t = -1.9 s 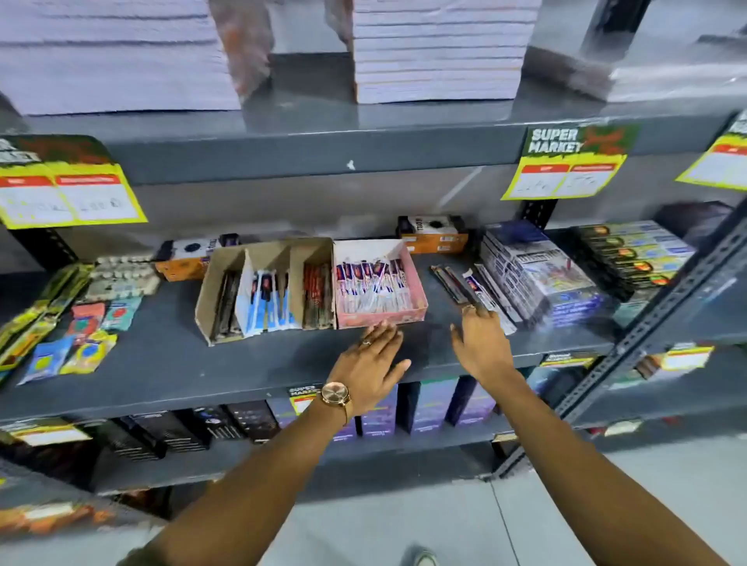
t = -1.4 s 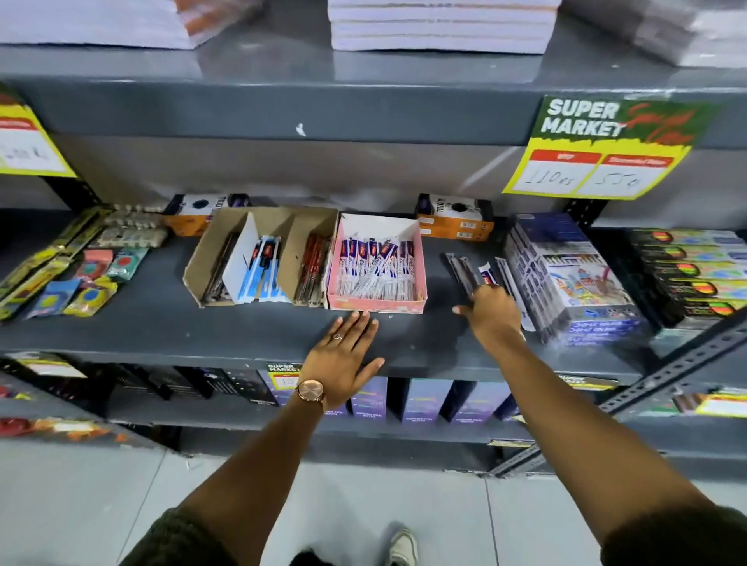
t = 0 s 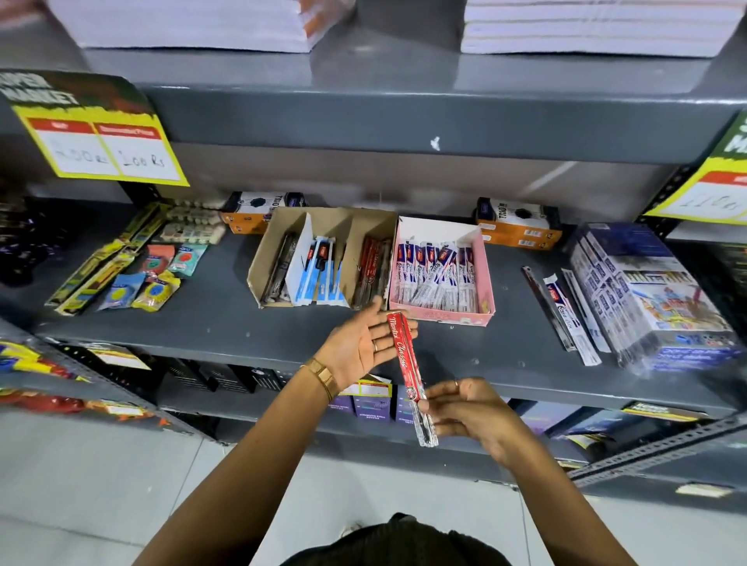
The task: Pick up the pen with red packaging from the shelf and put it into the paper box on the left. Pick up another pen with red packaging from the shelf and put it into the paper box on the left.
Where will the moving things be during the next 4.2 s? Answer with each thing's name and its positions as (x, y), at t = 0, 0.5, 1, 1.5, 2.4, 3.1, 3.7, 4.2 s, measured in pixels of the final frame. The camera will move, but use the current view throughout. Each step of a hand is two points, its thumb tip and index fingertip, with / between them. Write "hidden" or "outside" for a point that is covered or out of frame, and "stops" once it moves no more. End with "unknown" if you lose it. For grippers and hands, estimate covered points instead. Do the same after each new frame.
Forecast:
pen in red packaging: (412, 377) (375, 269) (361, 263) (367, 271) hidden hidden hidden hidden
pen in red packaging: (547, 308) (547, 308) (547, 308) (547, 308) (540, 291) (417, 366) (379, 377) (360, 268)
left hand: (380, 303)/(407, 318) (323, 334)/(326, 327) (316, 337)/(322, 326) (329, 336)/(328, 326) (428, 354)/(414, 330) (392, 304)/(405, 311) (346, 314)/(353, 334) (325, 340)/(311, 331)
right hand: (419, 412)/(421, 402) (370, 286)/(388, 262) (364, 269)/(365, 257) (365, 256)/(373, 249) (553, 307)/(561, 309) (417, 370)/(413, 377) (384, 400)/(388, 392) (377, 278)/(372, 269)

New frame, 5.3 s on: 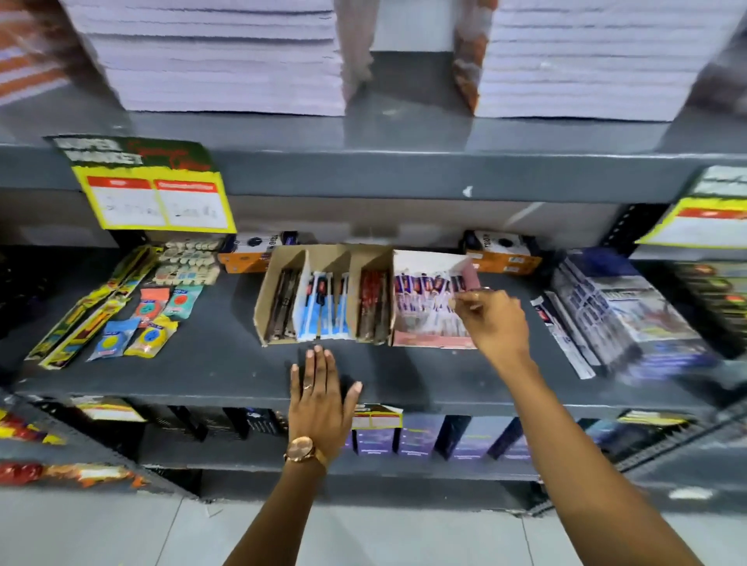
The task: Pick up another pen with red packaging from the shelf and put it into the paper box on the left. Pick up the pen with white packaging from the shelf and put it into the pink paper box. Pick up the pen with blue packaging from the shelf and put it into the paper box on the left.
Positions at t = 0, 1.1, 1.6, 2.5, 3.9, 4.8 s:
pen in white packaging: (563, 337) (485, 338) (446, 399) (449, 311) hidden hidden
pen in blue packaging: (573, 328) (573, 328) (573, 328) (573, 328) (559, 316) (481, 384)
left hand: (357, 378)/(327, 359) (434, 333)/(442, 338) (411, 337)/(426, 348) (409, 357)/(409, 355) (448, 390)/(419, 362) (424, 370)/(424, 368)
right hand: (456, 304)/(455, 301) (504, 371)/(496, 366) (444, 413)/(437, 403) (454, 327)/(452, 314) (568, 354)/(582, 339) (493, 412)/(490, 406)

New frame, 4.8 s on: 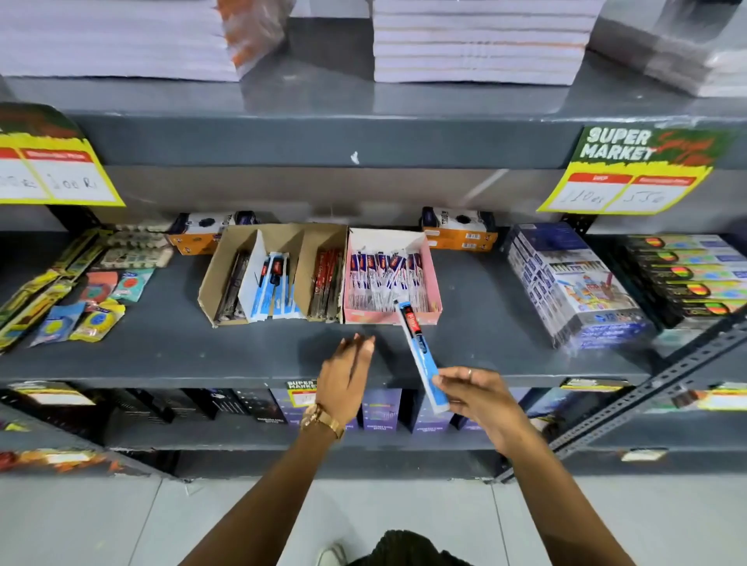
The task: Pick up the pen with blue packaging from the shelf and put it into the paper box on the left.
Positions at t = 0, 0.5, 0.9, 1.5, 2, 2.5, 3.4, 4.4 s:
pen in blue packaging: (423, 356) (373, 391) (370, 391) (367, 390) (305, 386) (260, 324) (244, 280) (247, 281)
left hand: (369, 344)/(374, 342) (350, 333)/(359, 338) (349, 333)/(357, 334) (344, 330)/(352, 331) (305, 321)/(319, 324) (234, 345)/(246, 331) (237, 355)/(240, 337) (236, 354)/(240, 334)
right hand: (434, 383)/(431, 377) (386, 414)/(384, 413) (381, 411)/(380, 409) (377, 409)/(377, 408) (320, 413)/(317, 411) (278, 346)/(282, 335) (268, 290)/(265, 283) (274, 292)/(279, 279)

